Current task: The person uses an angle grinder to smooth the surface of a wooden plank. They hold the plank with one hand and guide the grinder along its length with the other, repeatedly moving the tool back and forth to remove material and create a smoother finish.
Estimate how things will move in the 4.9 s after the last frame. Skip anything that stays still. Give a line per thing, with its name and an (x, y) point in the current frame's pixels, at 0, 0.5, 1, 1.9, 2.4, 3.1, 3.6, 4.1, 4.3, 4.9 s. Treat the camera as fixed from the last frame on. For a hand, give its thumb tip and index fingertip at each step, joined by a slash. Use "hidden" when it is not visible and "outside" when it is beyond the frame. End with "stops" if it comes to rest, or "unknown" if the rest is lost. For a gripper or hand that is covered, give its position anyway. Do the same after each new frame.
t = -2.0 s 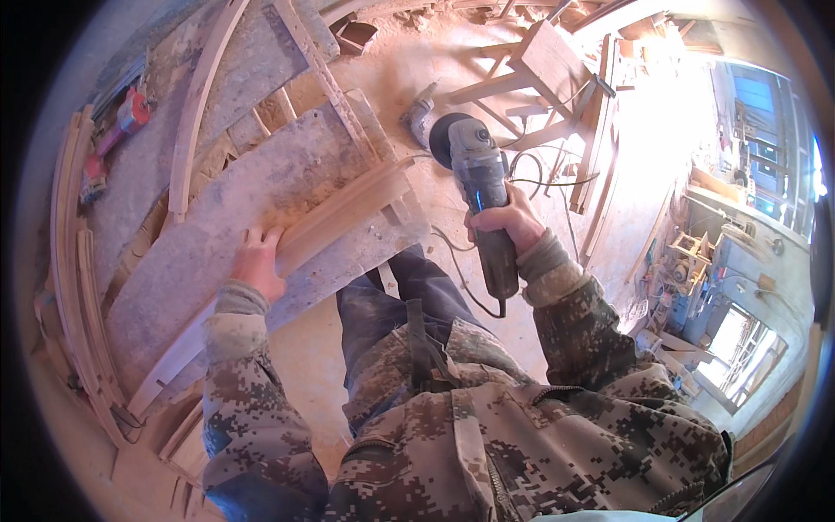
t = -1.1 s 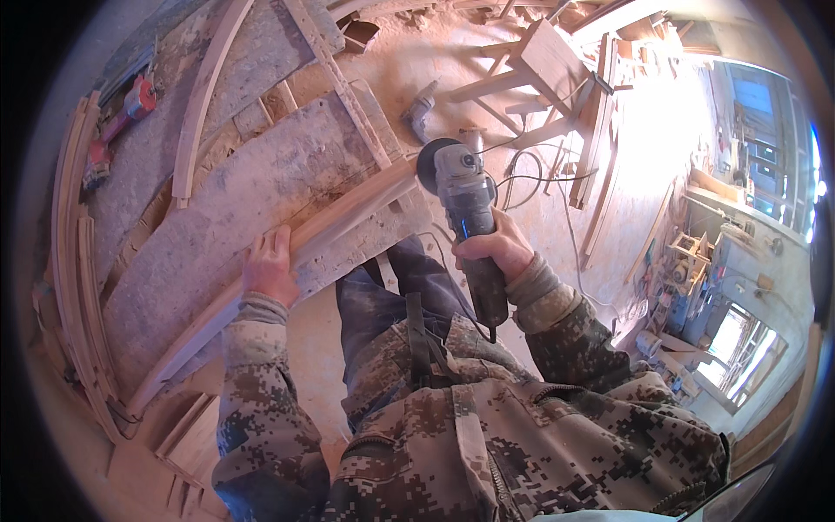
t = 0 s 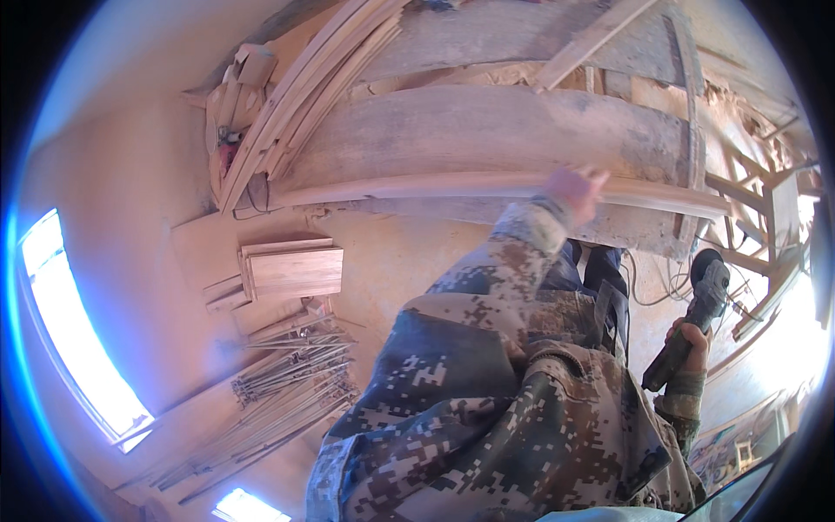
grey angle grinder: (698, 313) (691, 298) (617, 385) (493, 383) (443, 323) (375, 309) (375, 300) (373, 313) (369, 318) (412, 303)
curved notched wooden plank: (502, 185) (480, 176) (473, 193) (282, 246) (204, 111) (226, 94) (230, 78) stops
curved notched wooden plank: hidden hidden hidden (281, 80) (281, 80) (281, 80) (281, 80) (313, 74) (309, 74) (234, 69)
left hand: (593, 199)/(601, 179) (469, 186)/(465, 152) (448, 186)/(457, 154) (329, 241)/(347, 220) (272, 144)/(269, 108) (283, 133)/(279, 104) (289, 121)/(280, 87) (308, 97)/(309, 73) (299, 100)/(300, 75) (213, 126)/(207, 102)
right hand: (688, 326)/(686, 313) (679, 312)/(679, 298) (607, 388)/(613, 373) (485, 383)/(483, 375) (428, 322)/(442, 313) (360, 307)/(385, 300) (358, 298)/(381, 295) (355, 309)/(382, 304) (351, 313)/(379, 309) (390, 302)/(405, 296)

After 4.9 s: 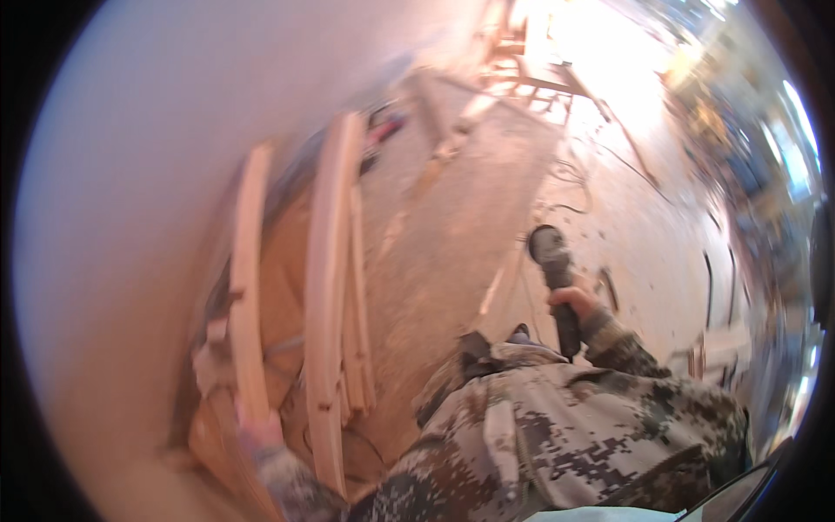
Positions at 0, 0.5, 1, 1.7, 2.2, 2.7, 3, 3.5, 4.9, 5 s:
grey angle grinder: (560, 281) (567, 296) (602, 290) (410, 290) (322, 373) (333, 366) (361, 334) (399, 290) (438, 224) (427, 238)
curved notched wooden plank: (248, 346) (381, 287) (414, 238) (407, 262) stops
left hand: (270, 415)/(241, 397) (389, 346)/(369, 334) (412, 258)/(396, 248) (416, 304)/(422, 296) (323, 368)/(328, 366) (339, 355)/(343, 357) (371, 323)/(375, 326) (416, 277)/(418, 279) (454, 213)/(453, 219) (442, 224)/(442, 230)
right hand: (556, 300)/(553, 293) (559, 311)/(560, 297) (593, 302)/(594, 290) (421, 312)/(414, 298) (353, 396)/(348, 385) (367, 392)/(361, 380) (400, 361)/(392, 352) (439, 312)/(427, 301) (471, 252)/(461, 249) (463, 266)/(453, 260)

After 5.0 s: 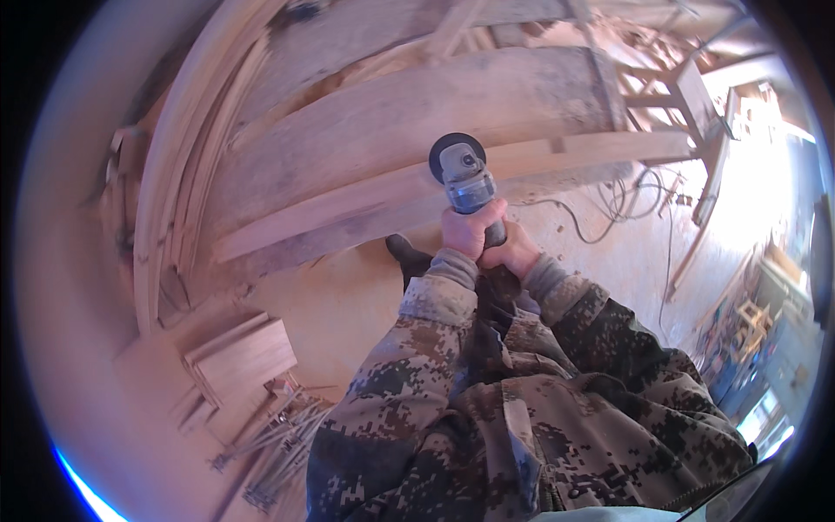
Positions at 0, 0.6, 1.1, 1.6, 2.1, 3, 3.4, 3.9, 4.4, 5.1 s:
grey angle grinder: (471, 196) (317, 233) (233, 265) (250, 271) (359, 246) (455, 221) (540, 206) (574, 191) (647, 191) (497, 194)
curved notched wooden plank: (437, 171) (437, 171) (437, 171) (437, 171) (437, 171) (437, 171) (437, 171) (437, 171) (448, 175) (406, 177)
left hand: (497, 202)/(492, 203) (329, 236)/(335, 237) (238, 261)/(244, 258) (255, 270)/(262, 267) (374, 255)/(375, 251) (486, 230)/(486, 228) (559, 220)/(553, 219) (594, 202)/(588, 201) (503, 177)/(506, 139) (451, 203)/(423, 182)
right hand: (478, 262)/(477, 235) (345, 294)/(344, 269) (260, 309)/(259, 273) (275, 320)/(275, 283) (375, 309)/(376, 272) (471, 281)/(467, 249) (528, 269)/(524, 250) (569, 249)/(564, 230) (642, 224)/(632, 217) (516, 250)/(507, 228)

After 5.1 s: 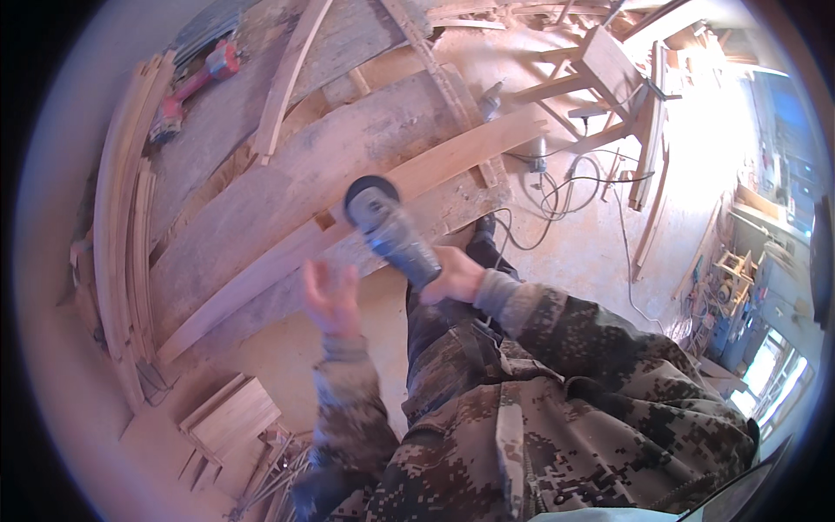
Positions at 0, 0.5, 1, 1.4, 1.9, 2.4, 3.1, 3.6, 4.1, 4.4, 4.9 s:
grey angle grinder: (398, 243) (461, 199) (496, 175) (507, 195) (487, 192) (529, 172) (363, 256) (448, 232) (425, 231) (559, 166) (490, 173)
left hand: (351, 264)/(322, 247) (487, 204)/(484, 205) (532, 177)/(526, 177) (542, 198)/(535, 193) (517, 195)/(515, 198) (557, 182)/(549, 180) (391, 253)/(394, 255) (476, 235)/(471, 234) (459, 230)/(461, 228) (579, 178)/(572, 180) (518, 180)/(512, 183)
right hand: (425, 299)/(418, 274) (483, 265)/(471, 240) (525, 236)/(511, 213) (531, 255)/(516, 225) (517, 250)/(502, 224) (540, 237)/(528, 221) (400, 313)/(390, 276) (472, 295)/(463, 274) (472, 286)/(457, 252) (559, 230)/(548, 213) (507, 242)/(498, 225)

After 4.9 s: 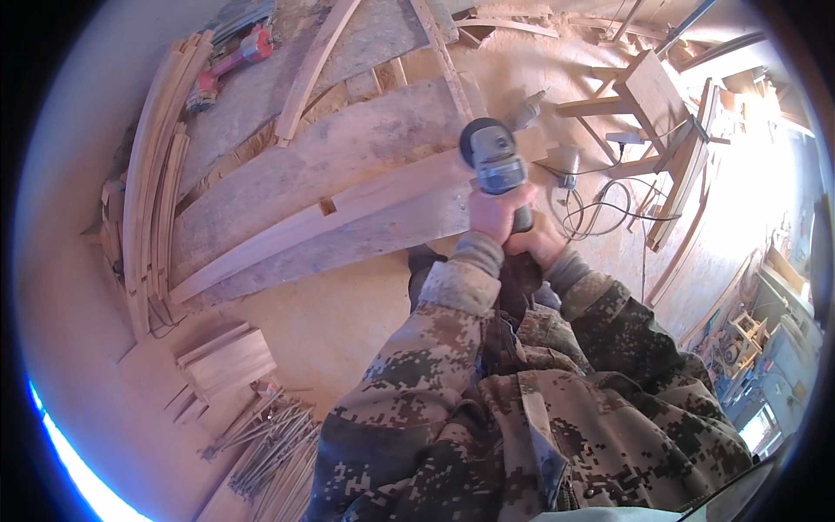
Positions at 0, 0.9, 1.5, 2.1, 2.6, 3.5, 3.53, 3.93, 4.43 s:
grey angle grinder: (501, 177) (343, 246) (297, 251) (200, 300) (190, 304) (239, 309) (240, 298) (295, 326) (277, 353)
curved notched wooden plank: (326, 213) (326, 213) (326, 213) (326, 213) (326, 213) (326, 213) (326, 213) (272, 227) (243, 248)
left hand: (527, 190)/(522, 191) (359, 251)/(361, 249) (307, 256)/(313, 257) (201, 296)/(205, 292) (189, 301)/(195, 297) (220, 307)/(208, 290) (217, 302)/(197, 286) (206, 305)/(198, 282) (193, 309)/(185, 296)
right hand: (504, 249)/(501, 231) (359, 302)/(361, 283) (321, 301)/(322, 282) (215, 327)/(214, 305) (200, 333)/(203, 309) (237, 334)/(242, 322) (238, 329)/(245, 316) (286, 335)/(290, 329) (272, 375)/(278, 362)

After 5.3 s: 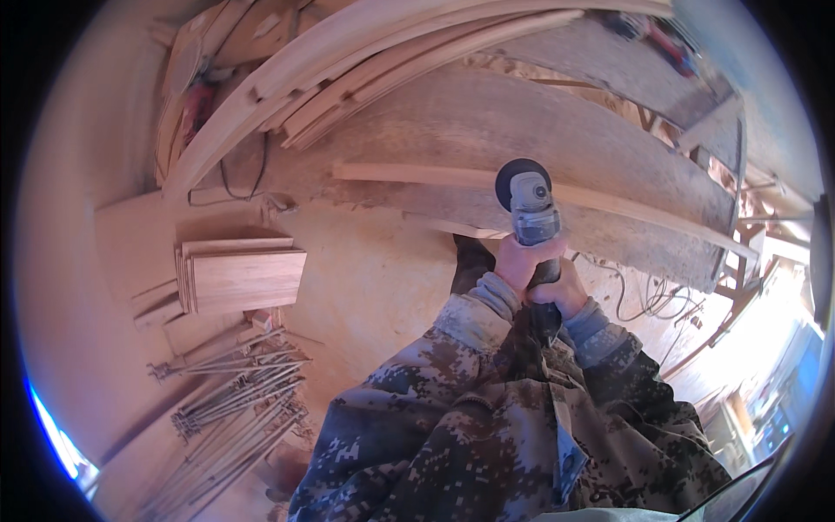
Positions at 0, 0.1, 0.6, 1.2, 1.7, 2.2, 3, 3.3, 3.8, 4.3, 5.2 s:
grey angle grinder: (536, 228) (507, 219) (380, 206) (397, 209) (461, 221) (521, 230) (549, 232) (456, 219) (354, 202) (468, 224) (517, 232)
left hand: (558, 242)/(554, 236) (531, 234)/(528, 229) (393, 202)/(402, 202) (411, 210)/(416, 207) (486, 228)/(487, 223) (545, 239)/(544, 237) (571, 247)/(569, 248) (478, 229)/(478, 231) (363, 197)/(368, 194) (494, 233)/(492, 225) (542, 244)/(545, 245)
right hand: (532, 296)/(528, 276) (508, 289)/(504, 263) (405, 267)/(403, 228) (414, 272)/(413, 230) (477, 285)/(472, 245) (528, 292)/(524, 253) (545, 294)/(546, 262) (467, 288)/(468, 251) (371, 258)/(373, 215) (489, 289)/(484, 253) (532, 293)/(526, 259)

